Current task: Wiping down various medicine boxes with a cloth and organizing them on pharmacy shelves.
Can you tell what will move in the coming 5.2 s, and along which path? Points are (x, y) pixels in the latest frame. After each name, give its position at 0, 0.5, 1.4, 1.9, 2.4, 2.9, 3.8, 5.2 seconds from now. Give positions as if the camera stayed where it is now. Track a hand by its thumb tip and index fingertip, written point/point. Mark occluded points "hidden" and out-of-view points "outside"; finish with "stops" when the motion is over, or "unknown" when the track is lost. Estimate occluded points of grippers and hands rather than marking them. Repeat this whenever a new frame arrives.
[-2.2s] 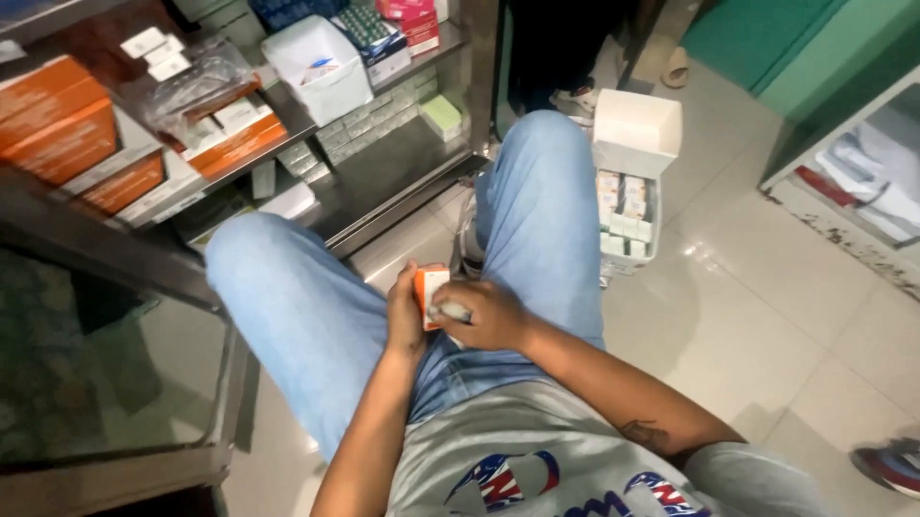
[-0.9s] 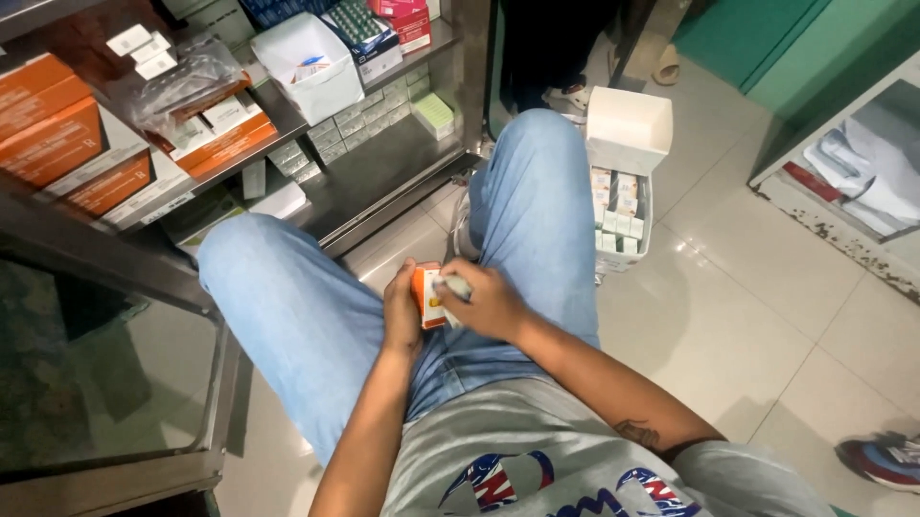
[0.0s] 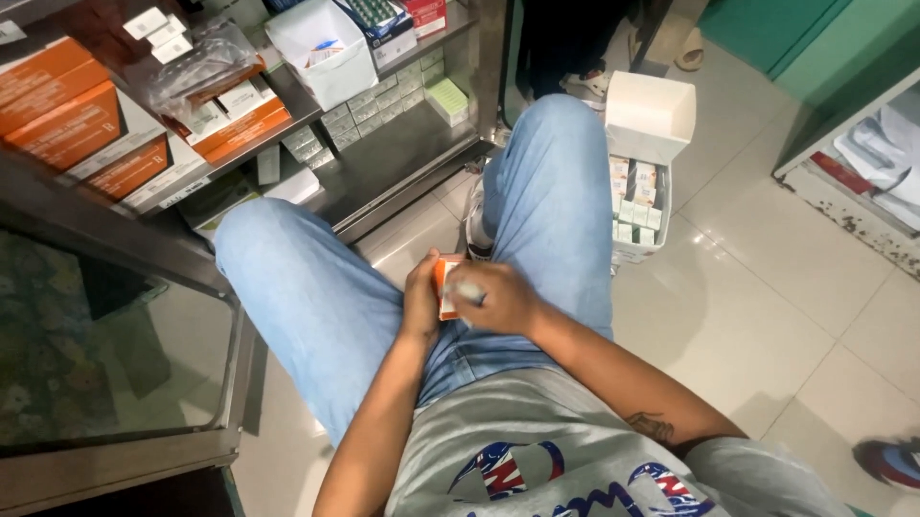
small grey wiping cloth: (466, 293) (470, 291) (469, 278) (464, 305) (476, 272) (464, 306) (478, 262) (448, 277)
left hand: (437, 250)/(459, 254) (435, 247)/(461, 251) (430, 248)/(456, 253) (431, 247)/(457, 251) (434, 246)/(459, 251) (433, 244)/(458, 249) (434, 245)/(458, 249) (398, 256)/(419, 243)
right hand: (450, 291)/(449, 279) (451, 294)/(449, 283) (452, 286)/(451, 274) (450, 303)/(448, 293) (457, 280)/(455, 268) (448, 303)/(443, 291) (455, 274)/(456, 261) (428, 281)/(422, 265)

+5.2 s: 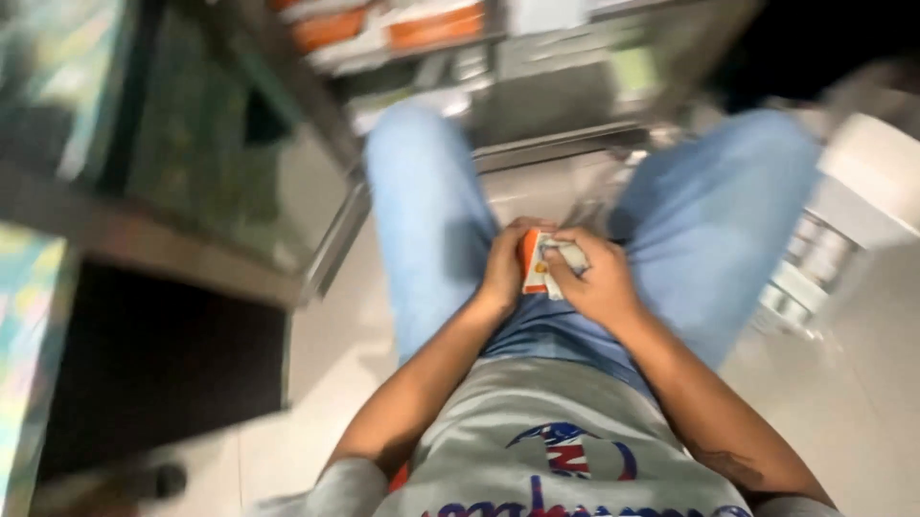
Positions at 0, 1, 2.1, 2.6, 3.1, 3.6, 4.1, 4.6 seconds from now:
small orange and white medicine box: (538, 261) (421, 287) (448, 256) (467, 262) (515, 275) (519, 281) (520, 277) (528, 286)
small grey wiping cloth: (568, 260) (482, 358) (482, 250) (505, 242) (546, 254) (549, 281) (537, 304) (561, 281)
left hand: (521, 222)/(544, 219) (386, 262)/(420, 253) (416, 211)/(463, 207) (444, 224)/(480, 219) (496, 229)/(520, 236) (513, 242)/(533, 249) (511, 243)/(535, 254) (514, 246)/(540, 258)
right hand: (547, 256)/(548, 238) (474, 377)/(449, 351) (463, 251)/(457, 244) (496, 236)/(481, 226) (536, 246)/(532, 232) (524, 275)/(526, 260) (525, 294)/(521, 284) (540, 282)/(536, 268)

